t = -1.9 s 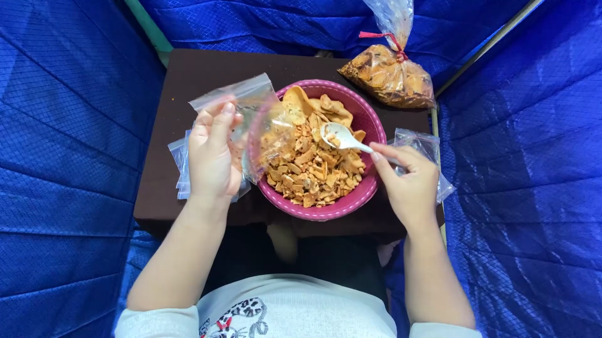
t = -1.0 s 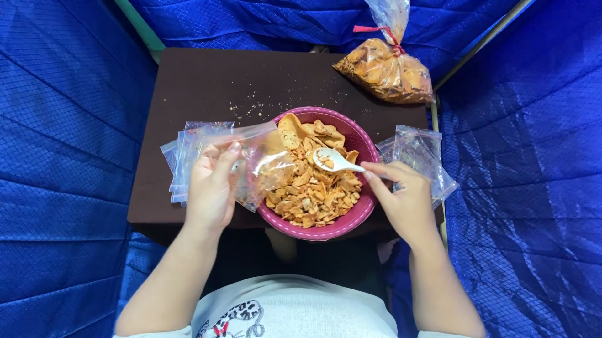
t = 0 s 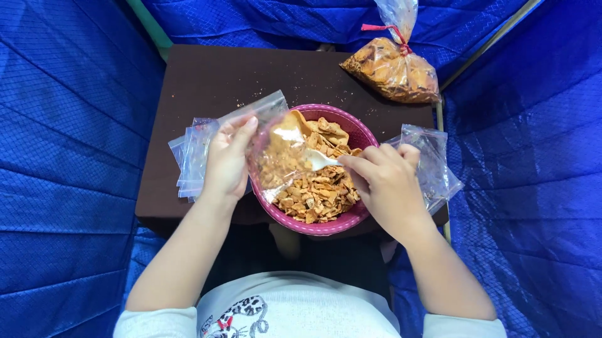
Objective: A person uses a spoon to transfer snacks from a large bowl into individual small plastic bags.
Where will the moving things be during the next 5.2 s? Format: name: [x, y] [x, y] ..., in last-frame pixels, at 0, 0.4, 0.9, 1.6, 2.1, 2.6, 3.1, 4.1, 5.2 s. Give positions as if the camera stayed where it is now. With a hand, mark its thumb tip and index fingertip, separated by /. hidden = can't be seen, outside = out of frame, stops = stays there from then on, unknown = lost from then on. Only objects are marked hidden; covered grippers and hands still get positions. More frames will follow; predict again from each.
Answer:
white plastic spoon: [333, 162] [343, 171] [374, 135] [348, 120] [324, 124] [317, 142] [318, 147] [416, 104] [356, 166]
small clear zip bag with snacks: [268, 146] [267, 136] [277, 144] [304, 144] [298, 148] [297, 151] [296, 148] [292, 144] [271, 133]
left hand: [256, 120]/[252, 119] [259, 110]/[251, 108] [282, 123]/[258, 92] [311, 131]/[307, 110] [307, 133]/[308, 120] [304, 146]/[295, 130] [296, 147]/[297, 129] [287, 129]/[282, 140] [245, 115]/[258, 108]
right hand: [350, 167]/[343, 166] [369, 177]/[354, 174] [411, 148]/[389, 141] [353, 122]/[355, 98] [326, 110]/[321, 109] [320, 131]/[318, 129] [325, 140]/[325, 139] [486, 104]/[482, 95] [391, 156]/[377, 157]

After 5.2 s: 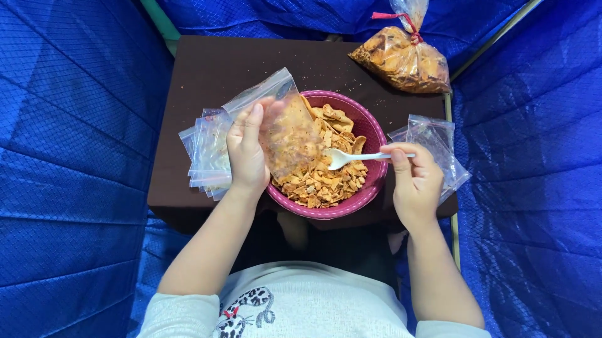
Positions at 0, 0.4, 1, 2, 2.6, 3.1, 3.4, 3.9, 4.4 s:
white plastic spoon: [365, 157] [359, 158] [412, 119] [350, 136] [353, 151] [342, 138] [342, 138] [433, 92] [369, 143]
small clear zip bag with snacks: [280, 124] [284, 126] [297, 149] [325, 157] [320, 160] [331, 149] [334, 149] [288, 110] [268, 91]
left hand: [256, 106]/[268, 99] [270, 105]/[266, 95] [301, 133]/[299, 111] [333, 141]/[333, 127] [313, 136]/[316, 131] [312, 147]/[317, 139] [316, 167]/[318, 147] [281, 145]/[268, 103] [290, 113]/[282, 109]
right hand: [401, 146]/[386, 148] [398, 146]/[382, 150] [469, 115]/[456, 115] [379, 116]/[365, 118] [374, 132]/[363, 143] [369, 122]/[356, 128] [367, 123]/[356, 129] [508, 92]/[489, 91] [409, 135]/[393, 141]

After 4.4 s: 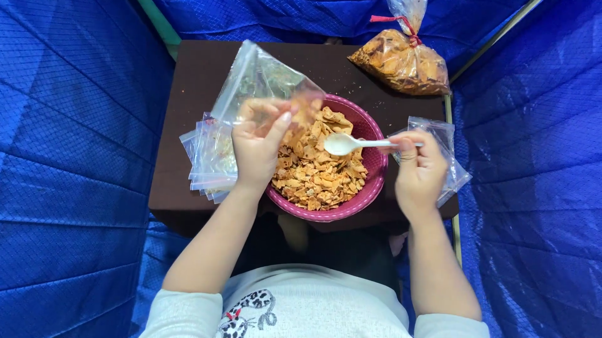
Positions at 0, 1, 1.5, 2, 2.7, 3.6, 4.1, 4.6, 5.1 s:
white plastic spoon: [369, 144] [369, 153] [375, 146] [375, 149] [359, 152] [346, 154] [354, 156] [353, 160] [360, 161]
small clear zip bag with snacks: [268, 92] [289, 107] [293, 118] [292, 116] [295, 114] [292, 115] [291, 115] [291, 114] [289, 110]
left hand: [289, 114]/[282, 110] [282, 115]/[271, 96] [270, 115]/[284, 105] [284, 116]/[281, 112] [272, 112]/[284, 104] [264, 111]/[281, 106] [265, 110]/[282, 106] [273, 112]/[281, 104] [271, 104]/[283, 97]
right hand: [408, 135]/[392, 141] [405, 143]/[392, 149] [411, 154]/[401, 154] [409, 150]/[398, 154] [391, 150]/[379, 155] [376, 160]/[365, 162] [386, 154]/[376, 158] [379, 145]/[368, 152] [399, 143]/[384, 150]

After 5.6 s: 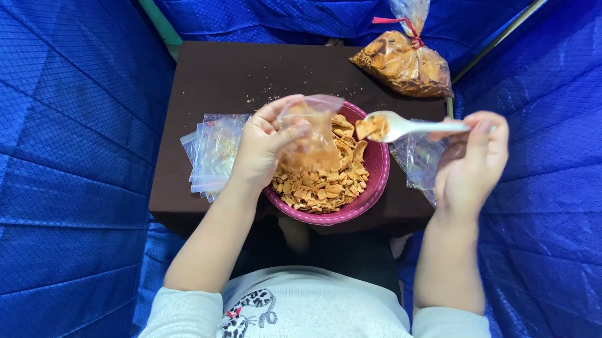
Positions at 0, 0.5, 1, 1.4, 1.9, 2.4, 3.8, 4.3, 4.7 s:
white plastic spoon: [419, 127] [394, 105] [374, 126] [352, 138] [365, 122] [368, 137] [338, 144] [443, 96] [381, 144]
small clear zip bag with snacks: [309, 133] [327, 154] [328, 155] [331, 149] [341, 133] [344, 134] [328, 152] [306, 116] [279, 92]
left hand: [310, 132]/[301, 99] [329, 143]/[326, 112] [329, 143]/[324, 117] [334, 140]/[326, 118] [320, 164]/[323, 147] [314, 145]/[321, 136] [330, 180]/[334, 154] [309, 149]/[307, 124] [289, 116]/[291, 103]
right hand: [487, 120]/[471, 123] [460, 88]/[441, 93] [416, 101]/[400, 110] [374, 116]/[362, 126] [407, 93]/[395, 104] [396, 113]/[385, 122] [365, 130]/[353, 137] [538, 101]/[510, 105] [414, 139]/[407, 147]

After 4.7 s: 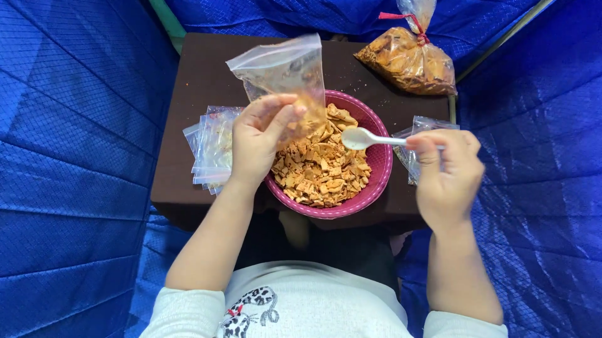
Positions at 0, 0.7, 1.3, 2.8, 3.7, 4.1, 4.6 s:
white plastic spoon: [386, 141] [363, 157] [351, 160] [367, 161] [419, 136] [404, 97] [374, 125]
small clear zip bag with snacks: [284, 86] [306, 110] [291, 106] [290, 112] [315, 132] [328, 148] [335, 153]
left hand: [294, 111]/[296, 98] [295, 119]/[297, 96] [296, 121]/[281, 92] [270, 108]/[285, 95] [315, 119]/[307, 92] [331, 138]/[328, 110] [337, 138]/[333, 115]
right hand: [420, 136]/[411, 144] [393, 140]/[383, 152] [384, 146]/[370, 156] [404, 153]/[388, 163] [478, 131]/[461, 136] [471, 88]/[449, 94] [424, 97]/[402, 116]

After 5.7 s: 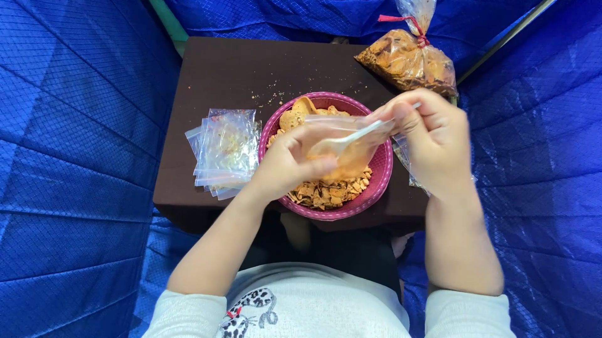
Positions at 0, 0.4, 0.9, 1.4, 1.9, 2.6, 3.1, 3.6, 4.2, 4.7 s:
white plastic spoon: [361, 133] [372, 117] [361, 123] [364, 125] [367, 126] [473, 85] [387, 150] [392, 165] [365, 168] [357, 162]
small clear zip bag with snacks: [339, 146] [348, 137] [342, 140] [344, 142] [351, 134] [295, 101] [295, 103] [298, 111] [305, 109] [309, 119]
left hand: [348, 158]/[346, 121] [338, 187]/[342, 145] [340, 185]/[343, 157] [338, 183]/[342, 160] [338, 173]/[343, 162] [293, 139]/[290, 113] [314, 127]/[311, 118] [311, 126]/[317, 115] [307, 129]/[322, 119] [307, 133]/[305, 103]
right hand: [396, 101]/[380, 117] [413, 83]/[393, 97] [388, 94]/[373, 112] [394, 92]/[379, 109] [397, 95]/[384, 114] [575, 75]/[547, 74] [410, 130]/[398, 142] [429, 144]/[413, 153] [402, 157]/[387, 164] [375, 164]/[371, 158]

